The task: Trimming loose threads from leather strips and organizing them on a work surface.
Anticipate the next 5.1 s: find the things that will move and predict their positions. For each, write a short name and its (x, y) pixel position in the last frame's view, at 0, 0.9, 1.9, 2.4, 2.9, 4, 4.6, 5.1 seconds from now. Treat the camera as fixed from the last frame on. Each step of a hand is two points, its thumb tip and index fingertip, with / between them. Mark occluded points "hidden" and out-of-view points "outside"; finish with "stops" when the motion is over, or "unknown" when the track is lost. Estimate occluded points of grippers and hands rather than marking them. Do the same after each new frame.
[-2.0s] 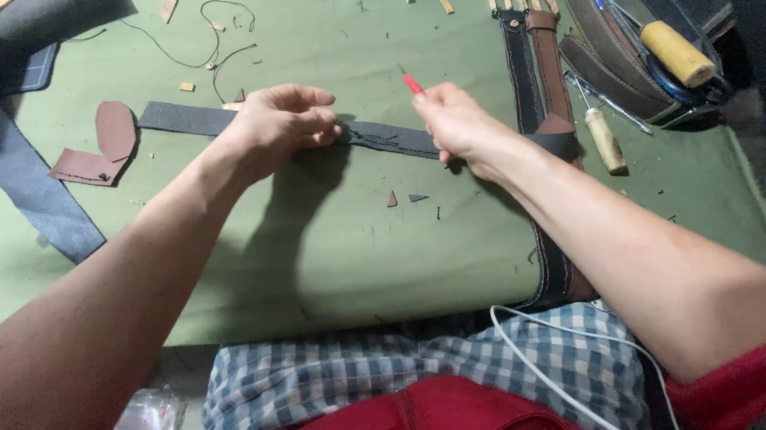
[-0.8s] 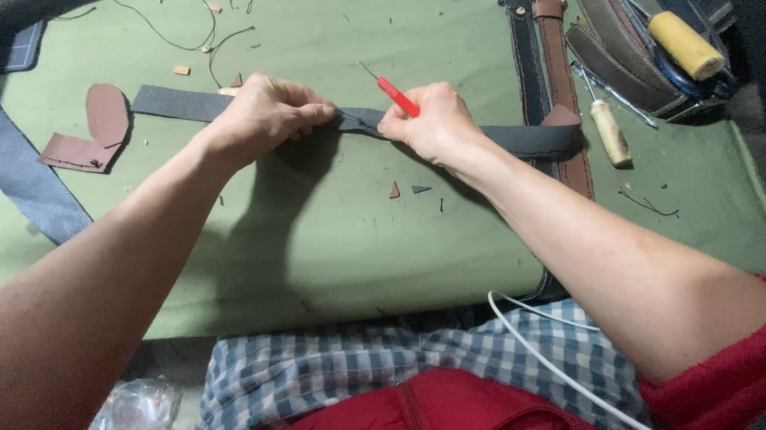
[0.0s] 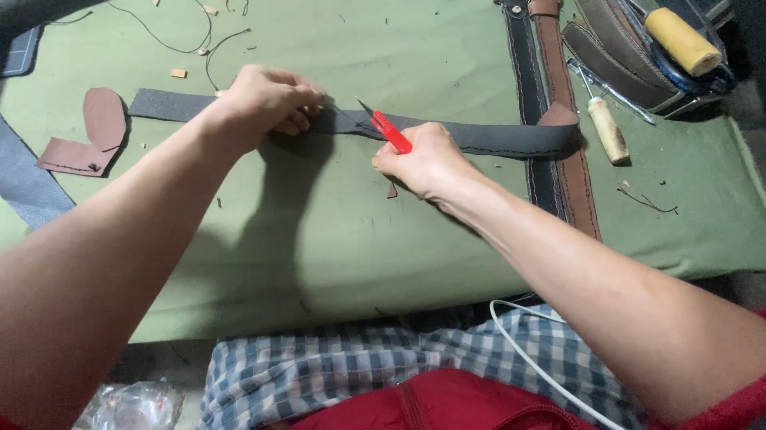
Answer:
red thread snips: (391, 133) (385, 108) (373, 126) (377, 134) (390, 98) (382, 99) (372, 111) (366, 87)
left hand: (323, 95)/(321, 101) (344, 122)/(346, 114) (346, 116)/(334, 123) (342, 120)/(335, 124) (336, 116)/(333, 127) stops
right hand: (382, 164)/(383, 168) (373, 135)/(380, 140) (377, 137)/(384, 146) (367, 141)/(381, 150) (387, 121)/(385, 122) (368, 131)/(378, 119) (380, 120)/(386, 120) (372, 101)/(382, 103)

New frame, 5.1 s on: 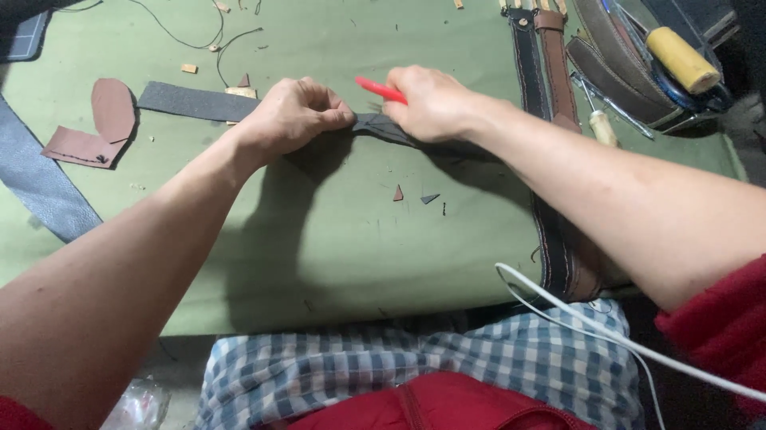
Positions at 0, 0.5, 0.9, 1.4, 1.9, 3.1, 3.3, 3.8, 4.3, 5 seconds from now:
red thread snips: (382, 91) (393, 88) (394, 107) (388, 116) (392, 70) (409, 53) (421, 50) (471, 50) (490, 62) (490, 62)
long dark gray stitched leather strip: (366, 123) (364, 122) (367, 125) (365, 126) (369, 119) (391, 117) (389, 117) (381, 115) (374, 117) (356, 119)
left hand: (352, 116)/(345, 124) (350, 115)/(344, 123) (348, 118)/(342, 131) (347, 116)/(343, 125) (365, 96)/(349, 104) (383, 109)/(375, 109) (381, 111)/(373, 116) (368, 105)/(359, 114) (368, 112)/(359, 120) (337, 111)/(330, 118)
right hand: (387, 105)/(396, 108) (381, 110)/(392, 123) (390, 127)/(405, 136) (393, 129)/(407, 138) (373, 93)/(379, 101) (391, 81)/(396, 81) (406, 81)/(403, 79) (444, 79)/(436, 86) (376, 112)/(386, 114) (378, 107)/(373, 98)

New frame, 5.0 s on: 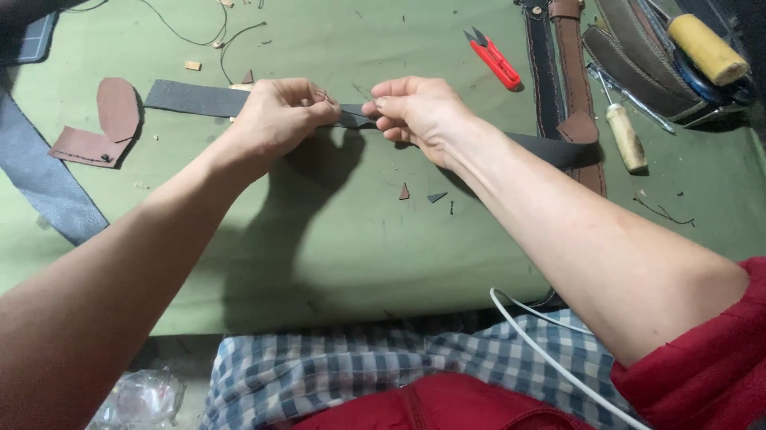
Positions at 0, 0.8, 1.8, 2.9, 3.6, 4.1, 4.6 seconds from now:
long dark gray stitched leather strip: (357, 117) (368, 116) (363, 109) (365, 105) (370, 117) stops
left hand: (337, 110)/(330, 116) (335, 101)/(336, 115) (337, 112)/(337, 118) (366, 49)/(363, 47) (382, 100)/(370, 103) (374, 99)/(369, 103) (377, 100)/(375, 100)
right hand: (380, 104)/(375, 95) (435, 75)/(437, 85) (385, 83)/(384, 84) (377, 88)/(381, 92) (384, 80)/(385, 79) (382, 96)/(383, 80) (387, 82)/(388, 70)

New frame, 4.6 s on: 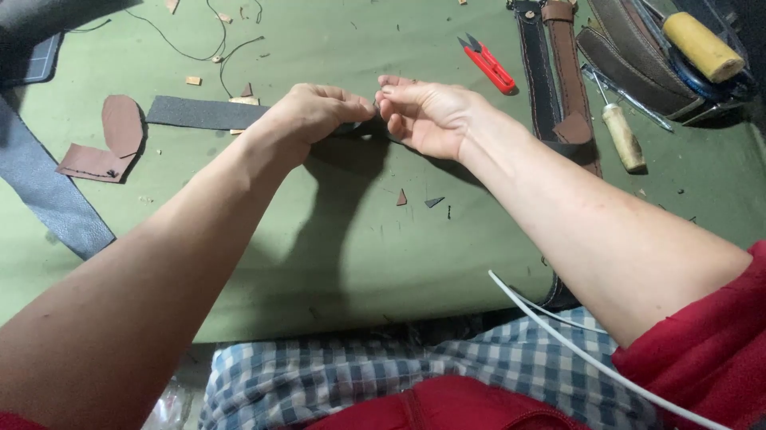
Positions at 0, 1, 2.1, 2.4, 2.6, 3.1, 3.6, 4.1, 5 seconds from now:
long dark gray stitched leather strip: (370, 125) (360, 123) (362, 123) (362, 124) (362, 124) (366, 121) (362, 126) (360, 123) (353, 119)
left hand: (372, 110)/(370, 110) (364, 102)/(366, 103) (365, 100)/(362, 107) (367, 105)/(364, 106) (368, 106)/(364, 106) (364, 108)/(363, 109) (360, 112)/(360, 113) (360, 105)/(355, 116) (375, 91)/(375, 94)
right hand: (381, 93)/(381, 81) (371, 115)/(374, 109) (368, 96)/(373, 95) (371, 93)/(377, 99) (384, 88)/(377, 100) (383, 110)/(386, 114) (369, 103)/(380, 116) (376, 89)/(376, 89) (368, 113)/(365, 106)

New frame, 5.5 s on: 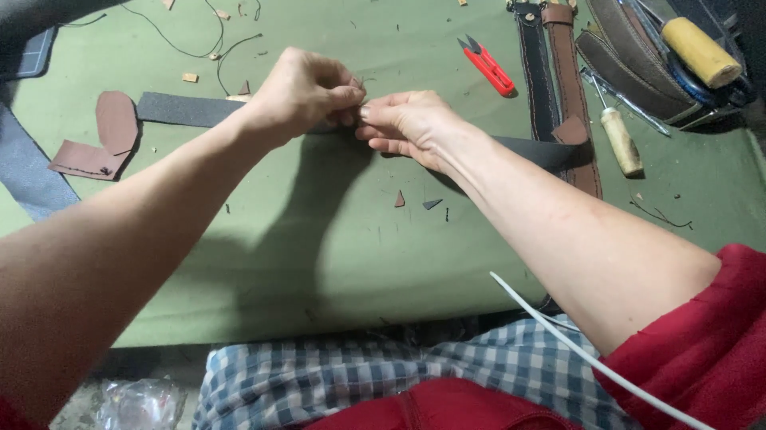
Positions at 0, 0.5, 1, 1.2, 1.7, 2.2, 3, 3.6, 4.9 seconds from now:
left hand: (365, 94)/(360, 100) (349, 99)/(343, 102) (338, 88)/(332, 95) (352, 87)/(343, 92) (365, 80)/(370, 78) (356, 106)/(351, 114) (363, 111)/(356, 95) (355, 113)/(354, 113) (354, 110)/(349, 115)

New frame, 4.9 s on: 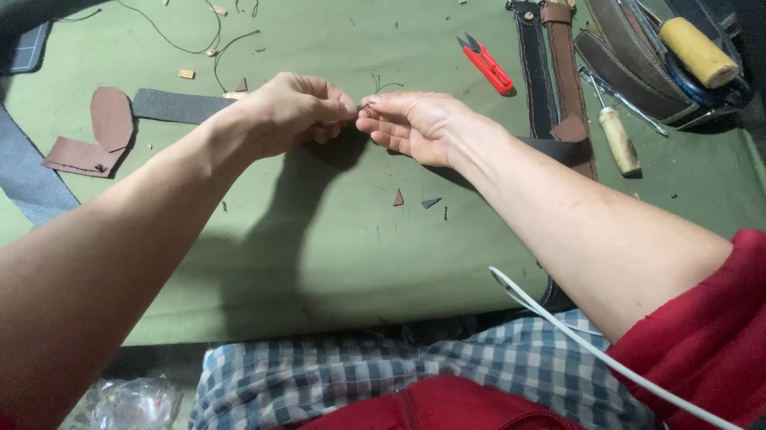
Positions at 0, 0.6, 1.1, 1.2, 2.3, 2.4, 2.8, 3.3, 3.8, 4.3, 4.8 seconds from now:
right hand: (365, 102)/(365, 104) (365, 105)/(371, 100) (373, 116)/(383, 72) (376, 116)/(371, 81) (369, 107)/(368, 114) (366, 105)/(366, 115) (376, 109)/(369, 115) (379, 113)/(370, 127) (375, 111)/(368, 111) (360, 109)/(365, 121) (392, 123)/(382, 122)

